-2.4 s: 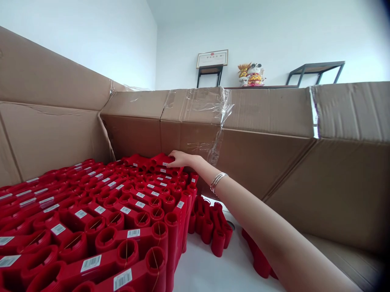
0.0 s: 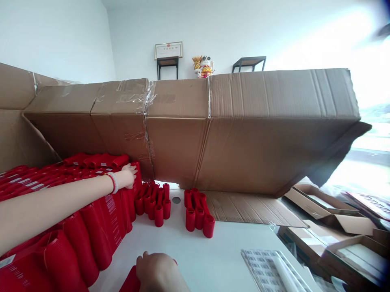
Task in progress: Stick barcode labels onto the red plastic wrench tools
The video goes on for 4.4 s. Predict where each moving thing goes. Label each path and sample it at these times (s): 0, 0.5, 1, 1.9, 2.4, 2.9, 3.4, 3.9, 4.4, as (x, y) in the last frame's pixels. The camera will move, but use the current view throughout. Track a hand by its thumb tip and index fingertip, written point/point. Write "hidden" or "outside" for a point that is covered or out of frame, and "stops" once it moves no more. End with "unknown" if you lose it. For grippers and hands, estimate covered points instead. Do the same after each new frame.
bundle of labeled red wrenches: (116, 161) (116, 161) (116, 161) (122, 160) (129, 161) (128, 161) (120, 161) stops
bundle of labeled red wrenches: (93, 161) (93, 161) (93, 161) hidden hidden hidden (96, 160) (101, 161) (103, 160)
left hand: (144, 183)/(146, 177) (138, 181)/(140, 176) (135, 173)/(139, 167) (116, 162)/(121, 157) (124, 163)/(130, 158) (122, 163)/(127, 157) (95, 157)/(98, 152) stops
right hand: outside/(133, 271) outside/(127, 264) (130, 272)/(128, 244) (134, 179)/(132, 166) (134, 180)/(133, 166) (134, 181)/(135, 166) (138, 183)/(137, 170) (140, 188)/(138, 178) (146, 197)/(143, 190)

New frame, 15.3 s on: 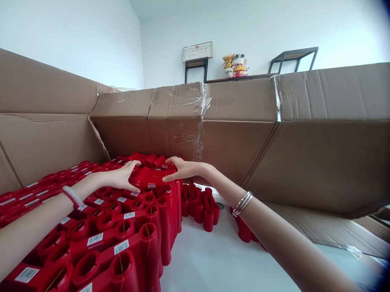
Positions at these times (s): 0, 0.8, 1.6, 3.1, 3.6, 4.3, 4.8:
bundle of labeled red wrenches: (152, 178) (160, 168) (161, 173) (155, 176) stops
red plastic wrench stack: (213, 208) (213, 208) (213, 208) (213, 208) (217, 213) outside outside
left hand: (140, 193)/(142, 164) (147, 171)/(151, 165) (150, 172)/(155, 165) unknown
right hand: (163, 182)/(165, 163) (169, 173)/(173, 160) (170, 180)/(174, 165) (219, 217)/(218, 209) (213, 219)/(214, 213) outside unknown

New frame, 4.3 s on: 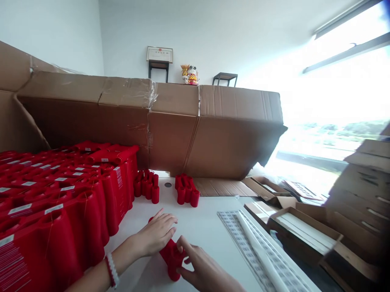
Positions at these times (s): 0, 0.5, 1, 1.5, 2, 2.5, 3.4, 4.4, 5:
red plastic wrench stack: (169, 255) (172, 259) (169, 255) (165, 248) (164, 237) (160, 241) (162, 239) (164, 245) (160, 243)
rubber band: (179, 255) (186, 244) (192, 234) (198, 226) stops
left hand: (175, 232)/(180, 230) (178, 244)/(172, 248) (177, 240)/(170, 252) (153, 245)/(165, 227) (159, 234)/(158, 228) (157, 230)/(158, 228) (158, 241)/(153, 222) (157, 242)/(149, 215) (156, 248)/(151, 218)

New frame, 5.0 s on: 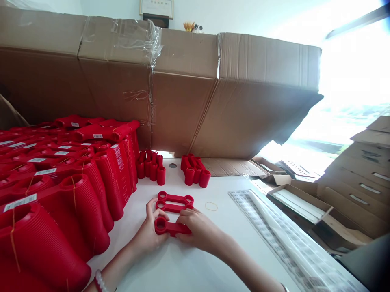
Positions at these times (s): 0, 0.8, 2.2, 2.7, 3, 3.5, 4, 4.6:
red plastic wrench stack: (174, 229) (176, 243) (176, 233) (178, 234) (179, 234) (188, 235) stops
red plastic wrench: hidden (170, 216) (171, 218) (171, 218) (172, 217) (184, 221) stops
strip of barcode labels: (280, 234) (280, 234) (280, 234) (280, 234) (280, 234) (274, 212) (293, 242) (214, 138)
left hand: (169, 233)/(160, 201) (158, 248)/(152, 212) (160, 233)/(152, 212) (159, 236)/(150, 213) (161, 236)/(151, 214) (161, 220)/(154, 207) (243, 244)/(230, 234) (212, 183)/(201, 166)
right hand: (180, 235)/(182, 236) (175, 223)/(176, 224) (178, 240)/(175, 235) (176, 220)/(175, 217) (174, 221)/(172, 216) (253, 215)/(253, 211) (258, 210)/(263, 216) (203, 158)/(198, 165)

